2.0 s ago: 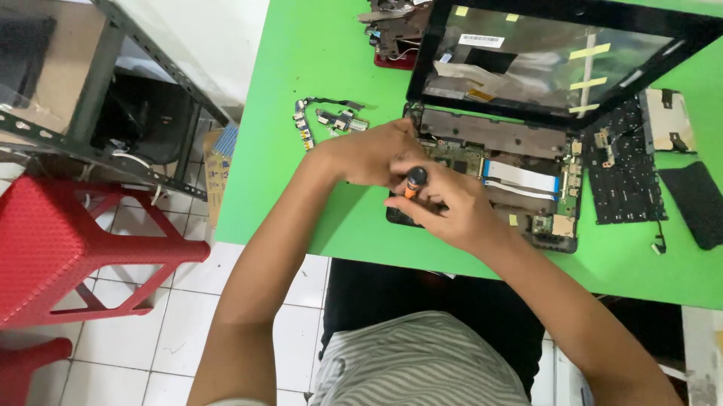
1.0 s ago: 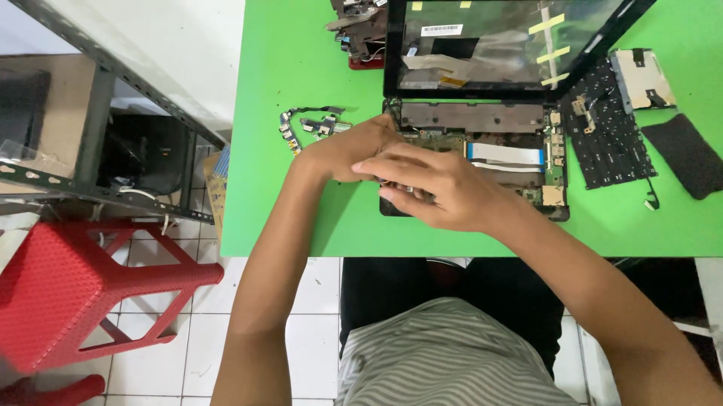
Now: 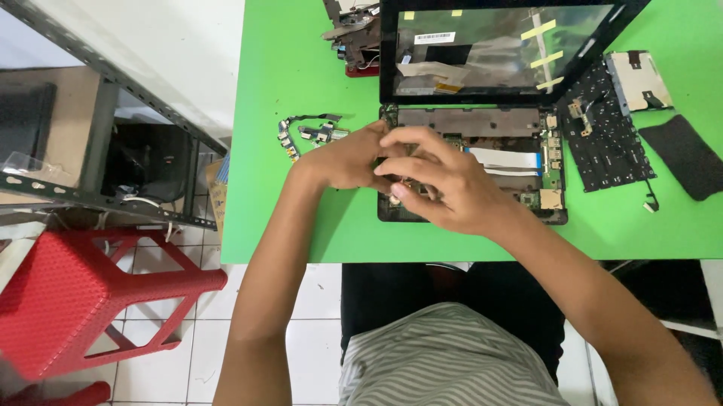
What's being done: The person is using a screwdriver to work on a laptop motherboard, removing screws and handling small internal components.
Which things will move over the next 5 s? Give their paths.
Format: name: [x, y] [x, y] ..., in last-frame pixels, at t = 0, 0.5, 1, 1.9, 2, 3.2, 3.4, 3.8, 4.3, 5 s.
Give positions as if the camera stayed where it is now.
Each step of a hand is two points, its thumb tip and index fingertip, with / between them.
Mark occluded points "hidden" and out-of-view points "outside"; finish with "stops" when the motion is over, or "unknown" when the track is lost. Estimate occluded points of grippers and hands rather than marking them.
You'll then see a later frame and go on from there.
orange and black screwdriver: [403, 188] [401, 188] [392, 189] [383, 183] [380, 182] [557, 98] [534, 114] [537, 110] [527, 118] [531, 116]
left hand: [392, 196]/[408, 172] [395, 187]/[411, 167] [392, 191]/[408, 175] [396, 187]/[398, 175] [391, 185]/[400, 175] [413, 199]/[422, 168] [420, 162]/[423, 155] [359, 93]/[348, 111] [361, 151]/[369, 155] [362, 185]/[360, 185]
right hand: [398, 185]/[379, 171] [392, 185]/[371, 147] [379, 199]/[356, 163] [383, 185]/[358, 170] [378, 190]/[362, 174] [584, 71]/[575, 63] [551, 95]/[544, 81] [559, 80]/[552, 73] [548, 83]/[542, 77] [552, 84]/[545, 77]

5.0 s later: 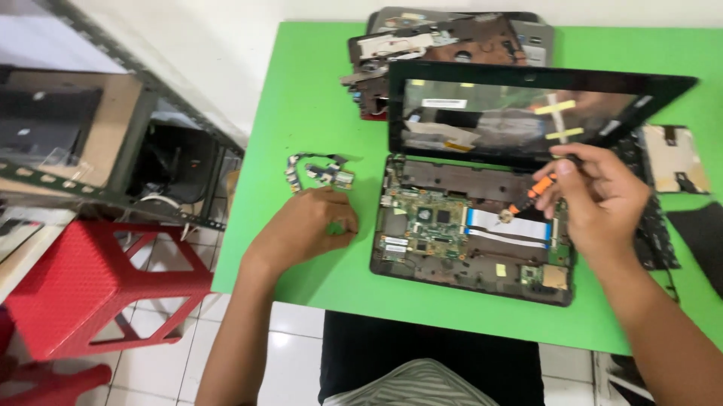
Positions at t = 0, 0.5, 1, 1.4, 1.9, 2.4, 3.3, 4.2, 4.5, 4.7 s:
orange and black screwdriver: [534, 192] [543, 188] [544, 186] [538, 189] [609, 124] [555, 149] [550, 151] [546, 152] [543, 146] [541, 143]
tiny black screw: hidden hidden [352, 229] [362, 220] [498, 140] [465, 150] [469, 150] [469, 154] [474, 156] [476, 156]
left hand: [353, 236]/[351, 235] [356, 228]/[352, 219] [353, 231]/[353, 223] [363, 225]/[368, 218] [479, 143]/[476, 109] [459, 148]/[452, 132] [466, 149]/[457, 125] [468, 155]/[455, 130] [470, 159]/[464, 138] [470, 160]/[470, 134]
right hand: [559, 164]/[553, 154] [572, 159]/[564, 146] [568, 159]/[560, 150] [564, 157]/[558, 150] outside/[703, 104] [641, 147]/[624, 141] [644, 157]/[625, 138] [622, 152]/[609, 140] [617, 136]/[605, 124] [616, 127]/[600, 119]

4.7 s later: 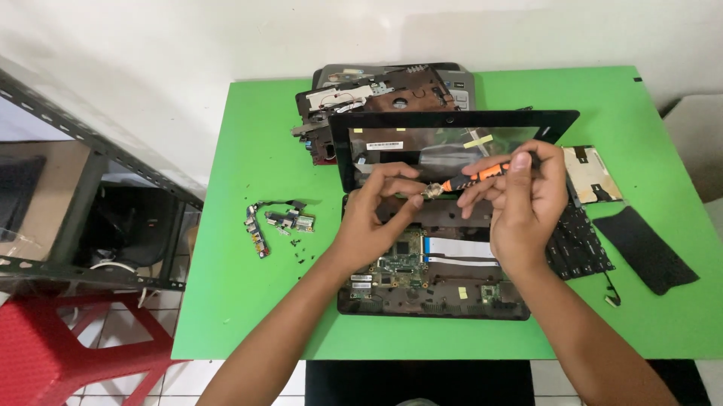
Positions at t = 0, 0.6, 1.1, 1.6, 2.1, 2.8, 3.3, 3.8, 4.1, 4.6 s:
orange and black screwdriver: [474, 177] [479, 178] [466, 187] [438, 211] [432, 212] [470, 184] [475, 182] stops
tiny black screw: [421, 194] [423, 196] hidden hidden hidden [415, 209] [416, 202] [418, 195] stops
left hand: [417, 197]/[413, 174] [423, 199]/[422, 193] [410, 200]/[409, 204] [408, 256]/[410, 228] [406, 256]/[408, 221] [419, 217]/[413, 210] [421, 215]/[409, 198] [420, 204]/[417, 199] [414, 203]/[414, 197] [414, 203]/[414, 197]
right hand: [530, 159]/[518, 153] [538, 157]/[526, 151] [499, 161]/[493, 156] [444, 197]/[440, 194] [438, 200]/[435, 197] [521, 164]/[511, 158] [529, 165]/[518, 157] [538, 166]/[528, 157] [536, 168]/[526, 170] [537, 167]/[527, 171]

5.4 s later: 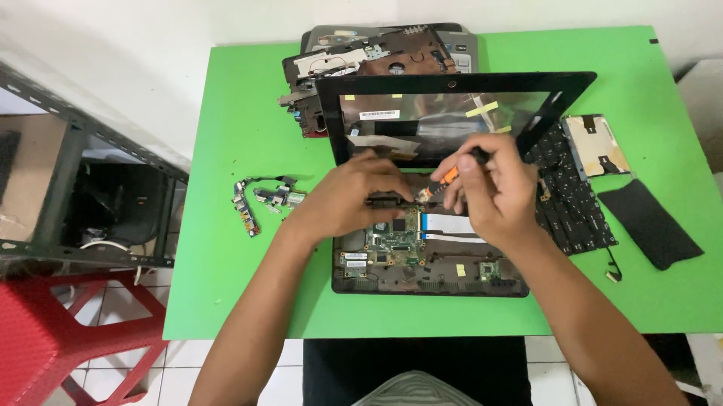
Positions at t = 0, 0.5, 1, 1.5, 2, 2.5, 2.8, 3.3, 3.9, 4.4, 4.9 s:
orange and black screwdriver: [450, 177] [436, 191] [430, 193] [426, 194] [422, 192] [423, 188] [426, 189] [431, 187] [429, 189] [417, 212] [429, 202]
right hand: [466, 159]/[464, 156] [443, 174]/[439, 172] [438, 177]/[435, 175] [427, 188]/[420, 168] [433, 181]/[416, 158] [421, 185]/[419, 147] [426, 179]/[419, 154] [434, 169]/[431, 151] [429, 172]/[427, 153] [424, 206]/[423, 193] [433, 194]/[433, 177]

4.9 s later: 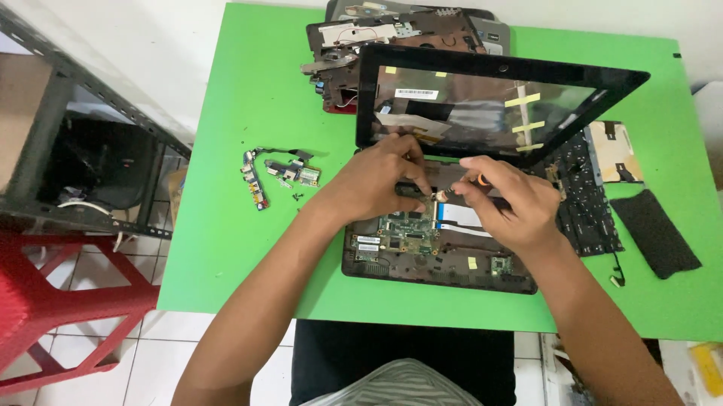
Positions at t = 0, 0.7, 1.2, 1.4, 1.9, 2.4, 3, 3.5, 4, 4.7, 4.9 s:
orange and black screwdriver: [460, 187] [454, 184] [450, 184] [452, 189] [452, 188] [455, 185] [465, 180] [460, 181] [452, 185] [450, 182] [468, 175]
right hand: [463, 180]/[468, 161] [462, 178]/[455, 154] [452, 175]/[438, 154] [446, 186]/[432, 161] [445, 177]/[439, 158] [454, 177]/[443, 148] [485, 169]/[466, 145] [462, 175]/[475, 141] [458, 179]/[448, 157] [454, 176]/[447, 152] [479, 163]/[478, 142]

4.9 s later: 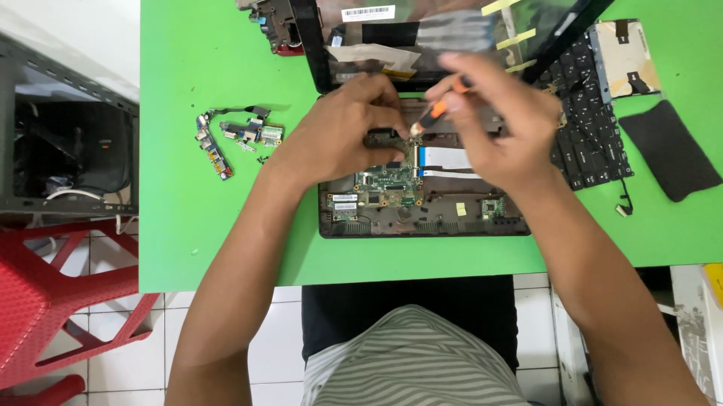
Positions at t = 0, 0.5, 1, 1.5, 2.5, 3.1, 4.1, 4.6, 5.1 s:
orange and black screwdriver: [438, 109] [483, 85] [473, 94] [451, 107] [425, 133] [429, 122] [435, 113] [439, 108] [436, 119]
left hand: [401, 163]/[405, 139] [406, 154]/[392, 154] [406, 148]/[404, 147] [397, 154]/[403, 145] [397, 144]/[402, 139] stops
right hand: [450, 92]/[446, 64] [504, 61]/[507, 24] [491, 65]/[492, 32] [466, 81]/[461, 61] [435, 113]/[429, 99] [424, 109]/[425, 74] [447, 96]/[431, 78] [454, 95]/[455, 60] [439, 104]/[436, 78]

